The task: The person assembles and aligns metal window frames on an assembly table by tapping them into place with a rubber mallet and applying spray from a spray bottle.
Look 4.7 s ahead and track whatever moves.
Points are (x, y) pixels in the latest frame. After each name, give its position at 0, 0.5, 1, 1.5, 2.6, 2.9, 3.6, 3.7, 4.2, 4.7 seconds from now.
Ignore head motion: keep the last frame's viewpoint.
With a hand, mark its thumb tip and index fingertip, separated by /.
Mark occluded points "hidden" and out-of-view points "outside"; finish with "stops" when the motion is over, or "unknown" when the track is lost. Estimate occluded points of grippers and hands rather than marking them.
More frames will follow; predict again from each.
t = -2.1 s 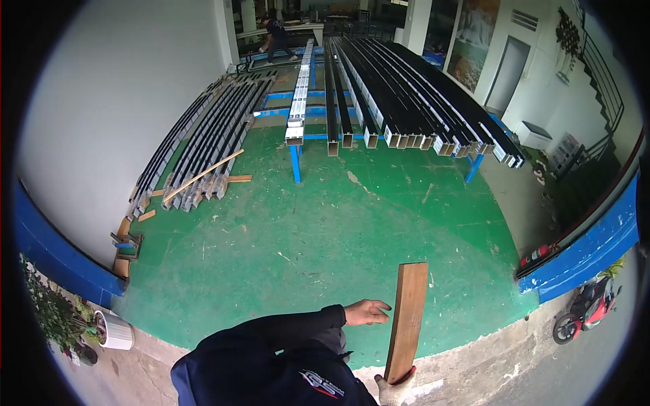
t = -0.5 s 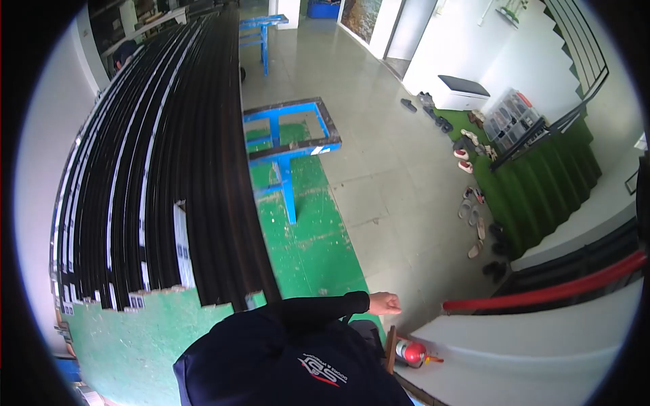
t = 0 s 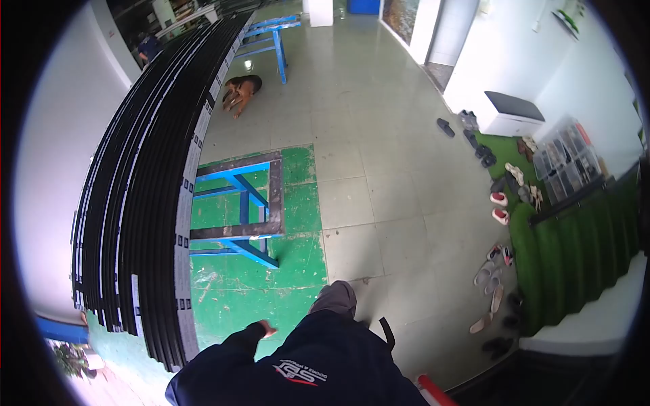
wooden plank: (382, 321) (445, 182) (414, 99) (393, 58) hidden hidden hidden hidden outside outside
left hand: (279, 329)/(269, 331) (342, 83)/(326, 74) (347, 78)/(342, 80) (334, 47)/(326, 47) (316, 12)/(314, 15) (307, 1)/(305, 4) (284, 3)/(283, 6) outside (273, 6)/(272, 6) (259, 1)/(258, 3)
right hand: (387, 370)/(383, 370) (444, 187)/(448, 200) (424, 102)/(427, 108) (396, 58)/(398, 62) (341, 9)/(344, 11) (333, 6)/(337, 8) outside/(313, 1) outside/(310, 1) outside outside

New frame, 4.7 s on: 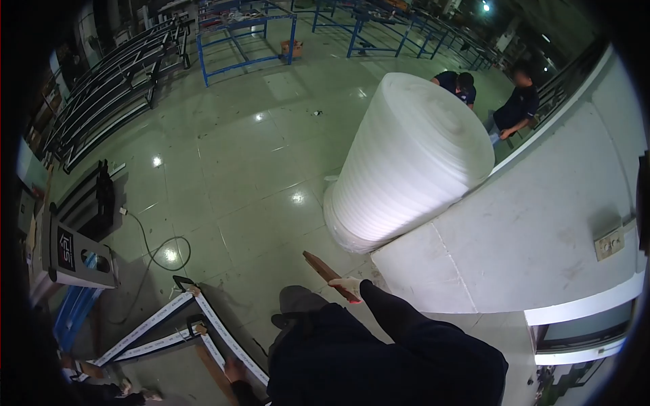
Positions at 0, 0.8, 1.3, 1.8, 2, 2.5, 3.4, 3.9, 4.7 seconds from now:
wooden plank: (329, 276) (222, 280) (226, 288) (224, 288) stops
metal window frame with corner clamps: (173, 350) (173, 350) (173, 346) (184, 346) (185, 346) (177, 344) (173, 343) (170, 339) (171, 336)
left hand: (232, 356)/(231, 354) (201, 300)/(196, 308) (196, 292)/(188, 296) (200, 297)/(193, 303) stops
right hand: (329, 282)/(338, 289) (226, 292)/(238, 283) (227, 298)/(238, 291) (225, 300)/(235, 293) (222, 300)/(233, 294) stops

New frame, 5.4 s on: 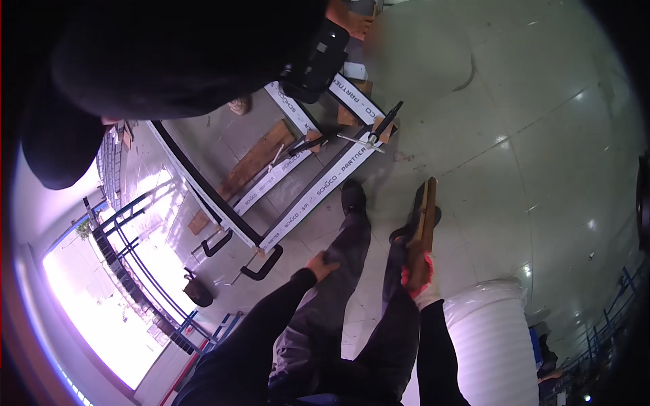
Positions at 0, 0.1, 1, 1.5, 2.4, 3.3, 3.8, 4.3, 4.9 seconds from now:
wooden plank: (424, 235) (431, 246) hidden hidden (561, 357) (599, 346) (603, 350) hidden (613, 280)
left hand: (339, 264)/(326, 251) (327, 280)/(321, 273) (243, 262)/(244, 258) (450, 278)/(443, 253) (625, 265)/(623, 260) (624, 297)/(625, 293) unknown
right hand: (427, 254)/(416, 253) (436, 267)/(428, 266) (440, 385)/(438, 378) (494, 373)/(488, 362) (560, 361)/(552, 361) (598, 352)/(595, 349) unknown

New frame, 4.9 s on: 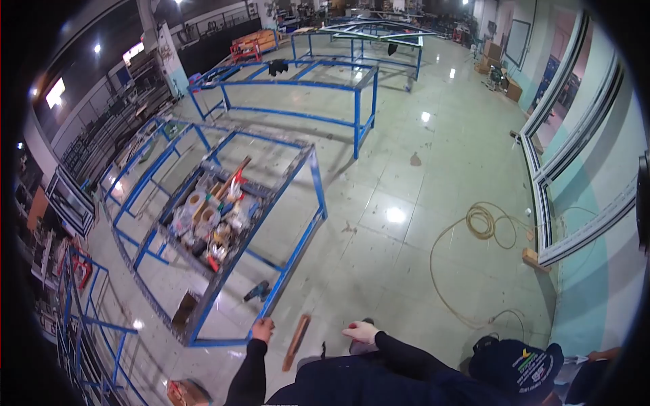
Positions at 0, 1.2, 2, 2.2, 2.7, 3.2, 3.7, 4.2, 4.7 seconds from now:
metal window frame with white film: (361, 30) (361, 30) (361, 30) (361, 30) (361, 30) (361, 30) (361, 30) (361, 30) (421, 22)
left hand: (269, 319)/(271, 321) (407, 121)/(403, 126) (432, 65)/(428, 66) (436, 58)/(431, 57) (429, 44)/(423, 42) (427, 44)/(421, 42) (421, 39)/(417, 38) (435, 33)/(431, 32) (436, 32)/(433, 33)
right hand: (342, 332)/(348, 329) (459, 146)/(460, 151) (463, 109)/(464, 113) (464, 83)/(465, 86) (457, 62)/(457, 65) (467, 67)/(467, 67) (454, 49)/(455, 51) (464, 59)/(465, 62) (454, 42)/(455, 43)

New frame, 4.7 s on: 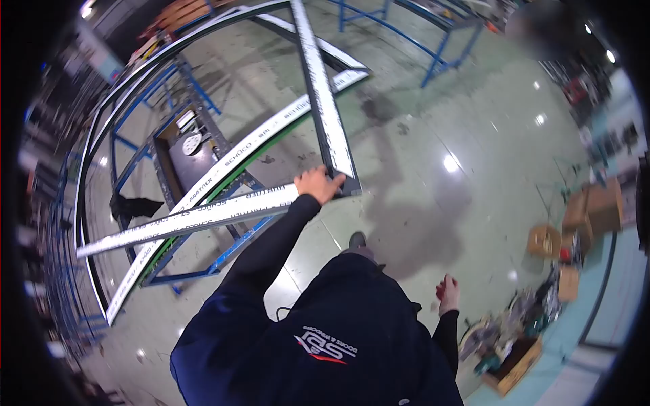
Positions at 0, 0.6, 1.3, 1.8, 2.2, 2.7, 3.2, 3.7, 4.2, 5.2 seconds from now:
metal window frame with white film: (198, 117) (212, 89) (204, 84) (192, 93) (195, 91) (218, 105) (211, 107) (200, 96) stops
left hand: (344, 179)/(325, 174) (339, 176)/(288, 176) (340, 183)/(339, 191) (346, 184)/(347, 197) (343, 194)/(335, 193) (342, 179)/(341, 181) (337, 183)/(338, 206) (323, 172)/(329, 205) stops
right hand: (448, 275)/(447, 277) (450, 177)/(452, 180) (333, 60)/(337, 55) (310, 41)/(302, 54) stops

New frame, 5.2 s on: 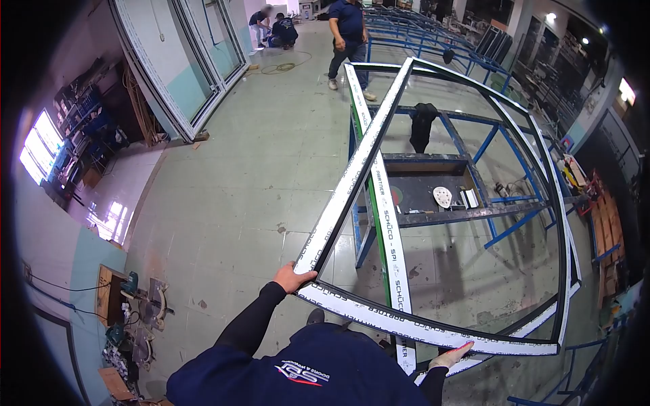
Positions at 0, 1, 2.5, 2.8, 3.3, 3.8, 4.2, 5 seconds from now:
metal window frame with white film: (452, 198) (463, 197) (419, 170) (361, 129) (333, 84) (320, 58) (320, 44) (332, 29)
left hand: (315, 274)/(296, 268) (315, 274)/(297, 268) (254, 226)/(260, 228) (225, 174)/(233, 179) (228, 123)/(233, 129) (250, 80)/(252, 85) (267, 59)/(269, 63) (302, 36)/(302, 39)
right hand: (473, 345)/(469, 338) (474, 345)/(470, 340) (478, 318)/(462, 310) (435, 274)/(417, 267) (369, 173)/(359, 174) (320, 107)/(318, 115) (310, 76)/(310, 82) (309, 47)/(311, 52)

